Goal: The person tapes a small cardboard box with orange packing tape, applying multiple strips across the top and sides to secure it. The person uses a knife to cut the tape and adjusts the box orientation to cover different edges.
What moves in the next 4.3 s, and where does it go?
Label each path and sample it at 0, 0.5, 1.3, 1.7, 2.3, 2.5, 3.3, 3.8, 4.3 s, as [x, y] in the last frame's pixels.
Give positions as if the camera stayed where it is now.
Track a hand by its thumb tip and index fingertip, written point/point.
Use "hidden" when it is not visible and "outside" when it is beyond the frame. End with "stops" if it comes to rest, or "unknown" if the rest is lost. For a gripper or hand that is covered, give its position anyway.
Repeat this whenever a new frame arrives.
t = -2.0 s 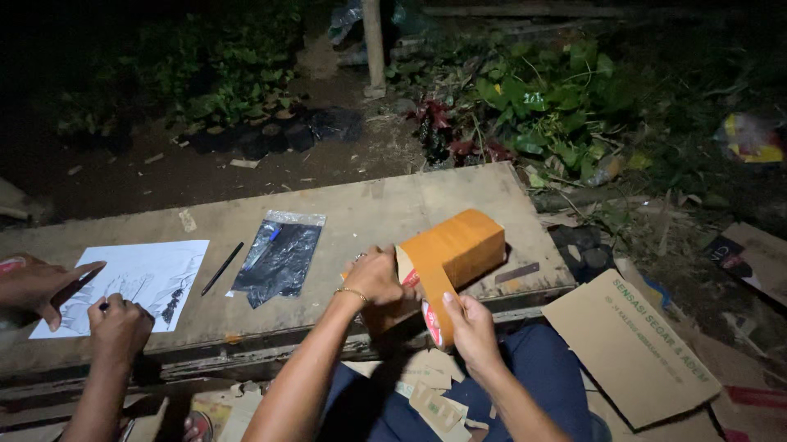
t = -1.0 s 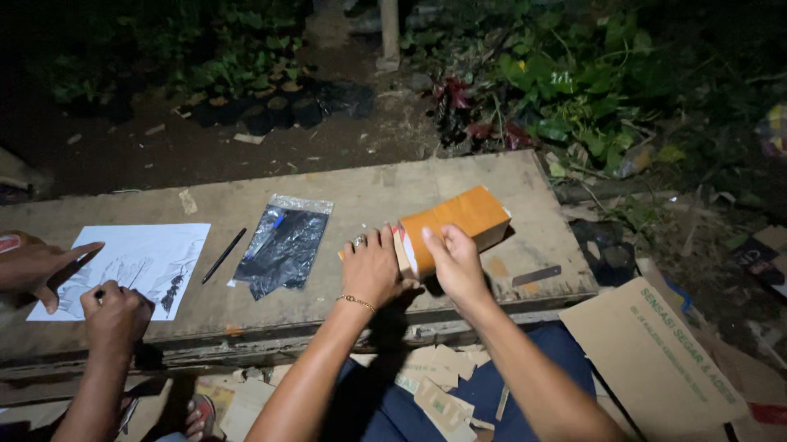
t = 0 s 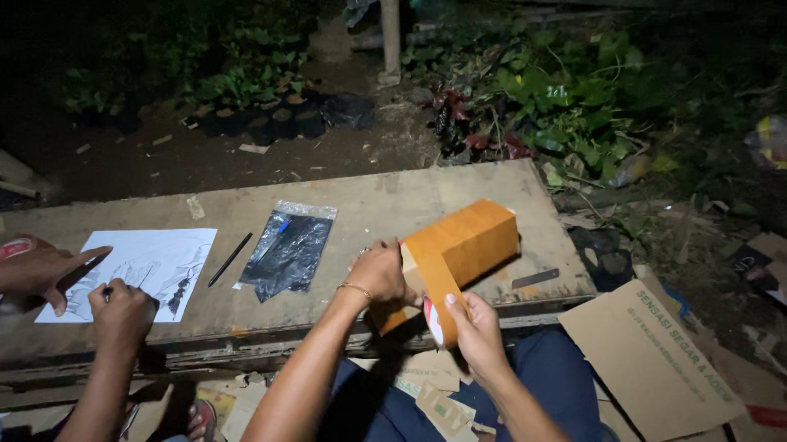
small cardboard box with orange tape: [445, 257] [437, 264] [441, 246] [444, 248] [443, 253] [448, 260] [436, 236] stops
orange packing tape roll: [441, 319] [422, 280] [435, 307] [438, 333] [435, 338] [440, 333] [421, 280] [433, 325] [433, 330]
left hand: [415, 297]/[395, 246] [402, 280]/[388, 250] [416, 294]/[383, 237] [420, 300]/[382, 238] [415, 299]/[385, 240] [411, 316]/[390, 272] [403, 309]/[374, 237] [404, 296]/[374, 235] [405, 297]/[377, 236]
right hand: [449, 296]/[442, 302] [428, 256]/[426, 253] [443, 284]/[428, 289] [445, 310]/[433, 315] [444, 317]/[435, 329] [445, 307]/[437, 323] [434, 271]/[419, 269] [440, 304]/[426, 308] [438, 311]/[425, 313]

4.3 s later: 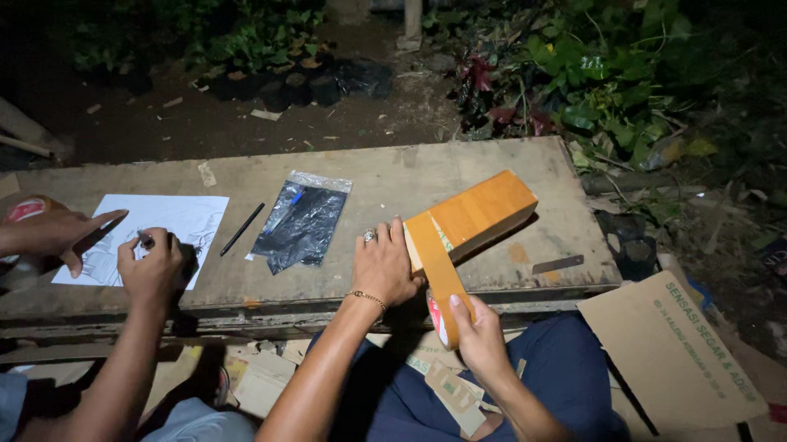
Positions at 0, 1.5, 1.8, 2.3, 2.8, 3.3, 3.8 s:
small cardboard box with orange tape: [457, 226] [450, 232] [446, 221] [438, 212] [453, 221] [457, 226] [464, 231]
orange packing tape roll: [448, 318] [432, 286] [420, 258] [424, 283] [429, 321] [430, 329] [434, 331]
left hand: [420, 282]/[394, 219] [402, 263]/[391, 240] [392, 261]/[362, 211] [405, 265]/[368, 219] [416, 276]/[377, 221] [414, 280]/[378, 220] [432, 251]/[392, 193]
right hand: [454, 299]/[440, 300] [441, 265]/[431, 267] [421, 235]/[414, 247] [424, 256]/[411, 265] [436, 295]/[420, 301] [437, 307]/[423, 314] [441, 310]/[429, 312]

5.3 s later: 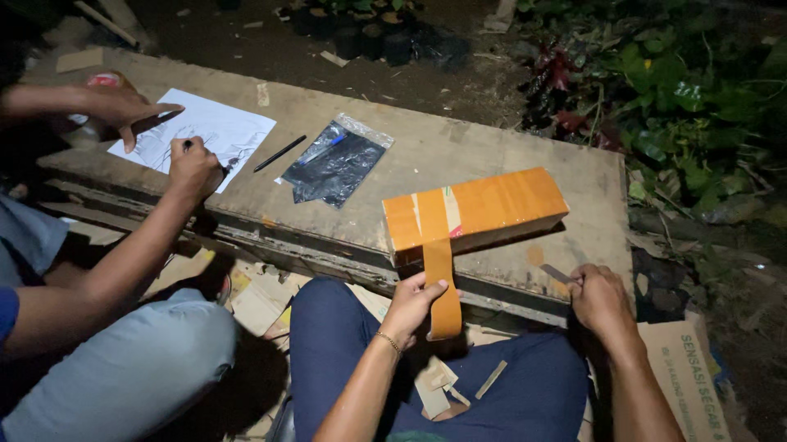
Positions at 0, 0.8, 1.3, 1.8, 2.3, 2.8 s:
small cardboard box with orange tape: [473, 215] [471, 226] [540, 244] [546, 248] [529, 238] [537, 240]
orange packing tape roll: [444, 314] [448, 325] [471, 323] [473, 325] [461, 318] [463, 325]
flat metal knife blade: [561, 275] [488, 176] [576, 196] [581, 200] [563, 192] [507, 268]
left hand: [445, 283]/[452, 282] [447, 288]/[458, 293] [483, 289]/[493, 300] [489, 287]/[497, 301] [472, 281]/[479, 296] [476, 288]/[485, 299]
right hand: [574, 284]/[577, 275] [494, 182]/[494, 174] [580, 210]/[584, 208] [586, 213]/[588, 212] [568, 205]/[570, 203] [527, 277]/[510, 257]

